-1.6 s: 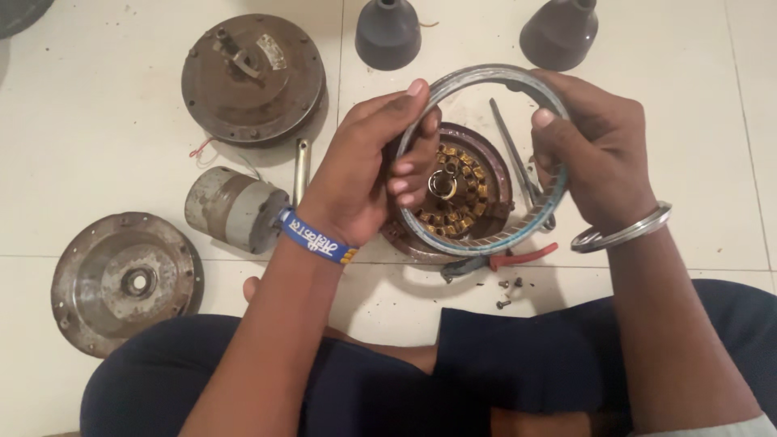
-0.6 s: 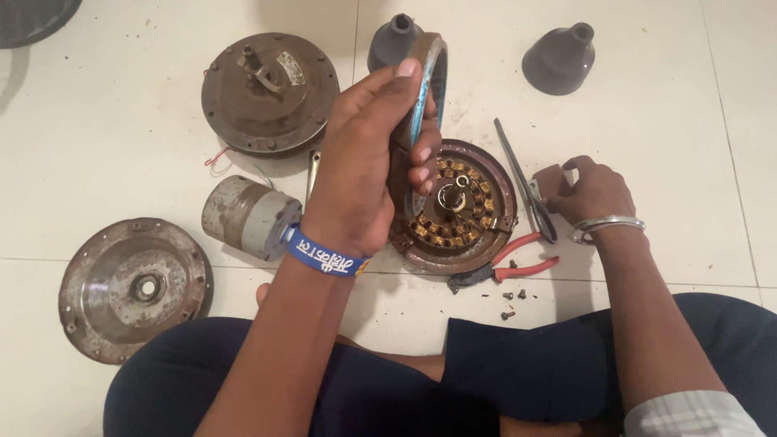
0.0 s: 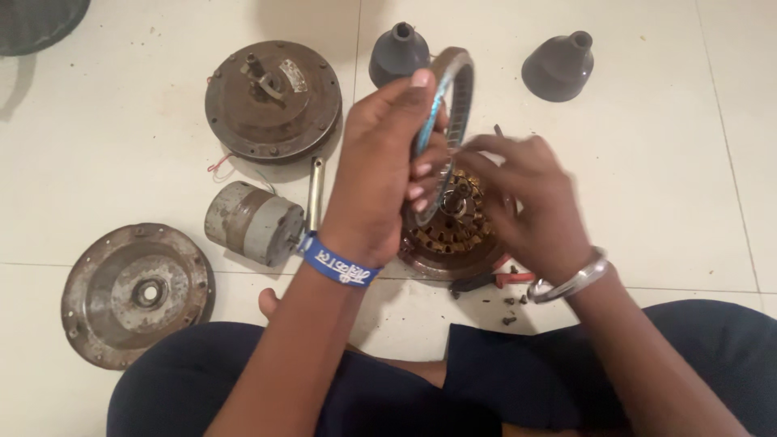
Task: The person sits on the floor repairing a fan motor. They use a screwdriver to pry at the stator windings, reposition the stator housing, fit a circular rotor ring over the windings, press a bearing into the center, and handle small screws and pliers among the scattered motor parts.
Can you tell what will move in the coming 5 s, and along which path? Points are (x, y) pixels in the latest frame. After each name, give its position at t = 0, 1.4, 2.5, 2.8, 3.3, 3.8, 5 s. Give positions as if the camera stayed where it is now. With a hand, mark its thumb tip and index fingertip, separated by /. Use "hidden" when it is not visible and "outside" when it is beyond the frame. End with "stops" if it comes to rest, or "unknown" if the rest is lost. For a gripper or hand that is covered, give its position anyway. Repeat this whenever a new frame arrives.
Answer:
blue-edged metal rotor ring: (439, 137) (446, 117) (470, 126) (424, 149) (432, 128) (427, 154) (451, 92)
left hand: (423, 76)/(440, 129) (411, 77)/(424, 138) (438, 72)/(458, 136) (358, 50)/(401, 107) (390, 77)/(415, 131) (416, 70)/(421, 141) (425, 80)/(450, 158)
right hand: (491, 185)/(469, 162) (442, 219)/(413, 190) (444, 229)/(437, 203) (473, 212)/(455, 199) (411, 275)/(404, 204) (439, 216)/(415, 181) (423, 249)/(423, 224)

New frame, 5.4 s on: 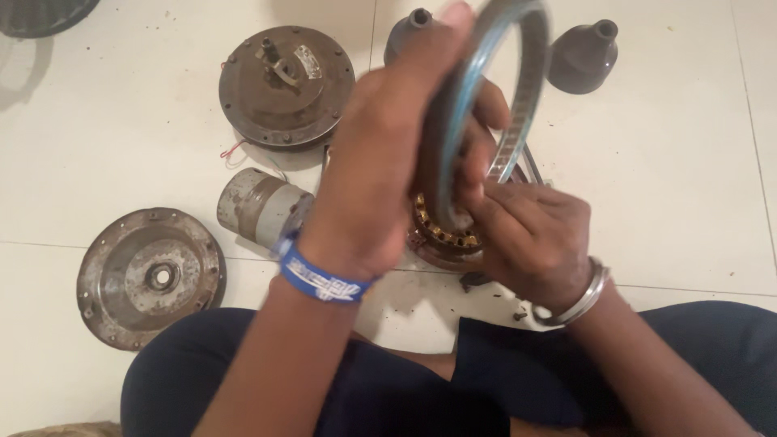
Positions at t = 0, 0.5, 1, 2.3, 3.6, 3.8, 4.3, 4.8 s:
blue-edged metal rotor ring: (483, 112) (443, 128) (485, 111) (474, 169) (556, 188) (559, 168) (576, 183) (540, 140)
left hand: (436, 34)/(485, 125) (392, 40)/(417, 108) (421, 59)/(447, 122) (468, 112)/(439, 172) (553, 142)/(527, 192) (527, 111)/(497, 188) (556, 130)/(520, 200) (446, 85)/(463, 144)
right hand: (473, 205)/(464, 191) (459, 208)/(449, 181) (447, 248)/(437, 202) (564, 147)/(546, 128) (664, 144)/(552, 144) (712, 118)/(561, 131) (769, 142)/(579, 151) (687, 125)/(544, 167)

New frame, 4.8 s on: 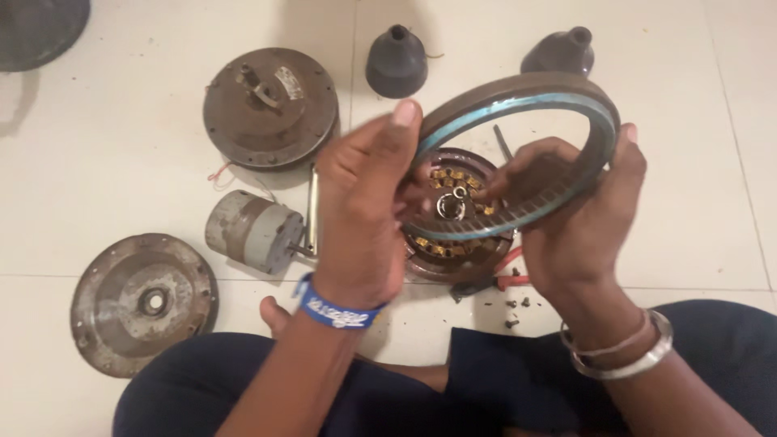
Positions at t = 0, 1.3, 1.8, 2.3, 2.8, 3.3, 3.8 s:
blue-edged metal rotor ring: (506, 158) (498, 229) (497, 217) (511, 223) (495, 197) (493, 195) (494, 208)
left hand: (408, 114)/(430, 167) (446, 163)/(453, 206) (463, 168)/(475, 218) (501, 193)/(485, 235) (448, 159)/(465, 197) (431, 153)/(433, 209) (451, 157)/(459, 208)
right hand: (647, 136)/(518, 180) (509, 239)/(504, 230) (609, 183)/(516, 229) (576, 196)/(510, 207) (643, 134)/(516, 192) (607, 148)/(510, 195) (643, 138)/(528, 187)

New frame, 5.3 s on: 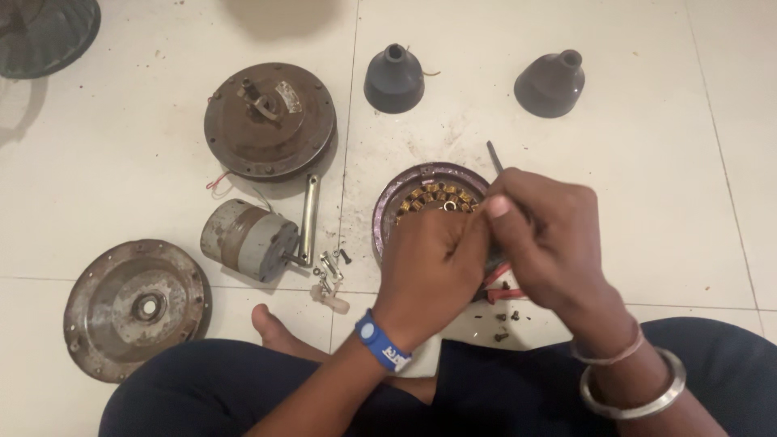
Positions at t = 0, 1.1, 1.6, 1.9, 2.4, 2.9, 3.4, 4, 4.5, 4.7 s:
blue-edged metal rotor ring: (492, 257) (478, 260) (492, 200) (487, 189) (491, 195) (482, 237) (486, 204) (488, 220) (493, 204) (497, 184)
left hand: (490, 208)/(472, 262) (477, 195)/(462, 252) (414, 161)/(436, 224) (394, 165)/(408, 231) (401, 140)/(436, 207) (475, 180)/(459, 237) (418, 150)/(422, 222) (446, 168)/(459, 219) (408, 165)/(433, 223) (397, 153)/(411, 222)
right hand: (496, 197)/(499, 218) (487, 207)/(484, 206) (593, 150)/(501, 203) (560, 173)/(496, 209) (602, 148)/(543, 208) (507, 195)/(500, 219) (581, 160)/(501, 195) (599, 152)/(501, 203) (592, 168)/(520, 198) (524, 188)/(480, 222)

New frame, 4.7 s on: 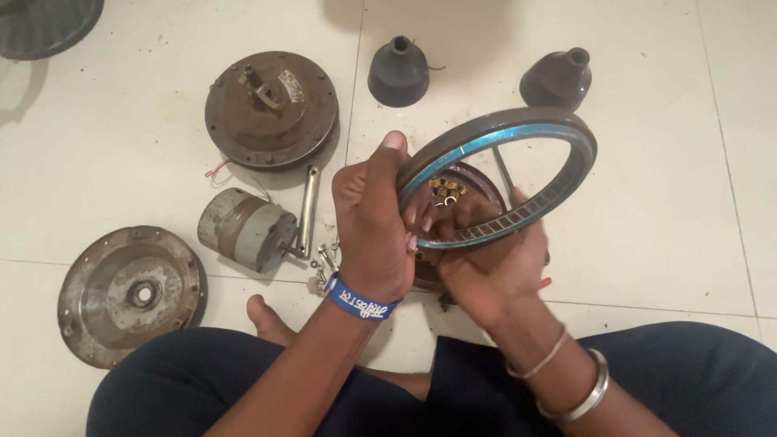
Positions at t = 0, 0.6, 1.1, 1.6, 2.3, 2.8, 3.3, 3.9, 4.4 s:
blue-edged metal rotor ring: (495, 178) (420, 111) (335, 130) (415, 128) (496, 163) (473, 198) (456, 193) (484, 158) (504, 147)
small brown sandpaper piece: hidden (440, 260) (542, 201) (535, 221) (557, 210) (523, 211) (555, 202) (599, 189) hidden
left hand: (393, 143)/(406, 213) (309, 98)/(332, 145) (304, 86)/(317, 140) (416, 186)/(412, 169) (447, 214)/(437, 164) (407, 190)/(401, 192) (408, 185)/(406, 176) (402, 175)/(404, 115) (406, 179)/(401, 81)
right hand: (523, 185)/(476, 217) (440, 215)/(413, 222) (537, 162)/(525, 148) (516, 160)/(485, 165) (545, 169)/(537, 147) (513, 176)/(498, 171) (496, 188)/(491, 207) (543, 174)/(543, 163) (557, 154)/(572, 158)

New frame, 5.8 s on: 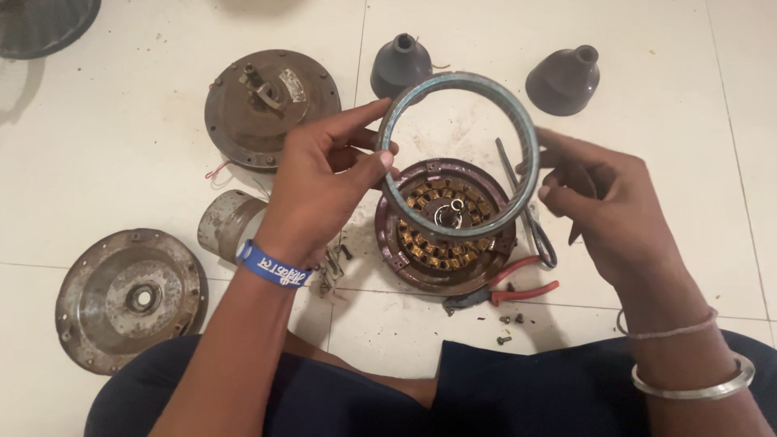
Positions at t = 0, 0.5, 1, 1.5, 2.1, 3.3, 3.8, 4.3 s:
blue-edged metal rotor ring: (458, 155) (448, 210) (447, 223) (449, 223) (449, 223) (445, 224) stops
small brown sandpaper piece: (588, 192) (526, 206) hidden hidden hidden hidden hidden hidden
left hand: (394, 161)/(392, 104) (395, 202)/(384, 183) (399, 218)/(394, 208) (401, 218)/(396, 206) (391, 210)/(393, 203) (401, 204)/(378, 202) (404, 219)/(381, 200) (407, 242)/(385, 188)
right hand: (535, 185)/(528, 132) (501, 212)/(505, 181) (491, 223)/(491, 196) (498, 216)/(496, 196) (500, 205)/(504, 196) (489, 211)/(503, 223) (487, 240)/(488, 210) (476, 262)/(491, 187)

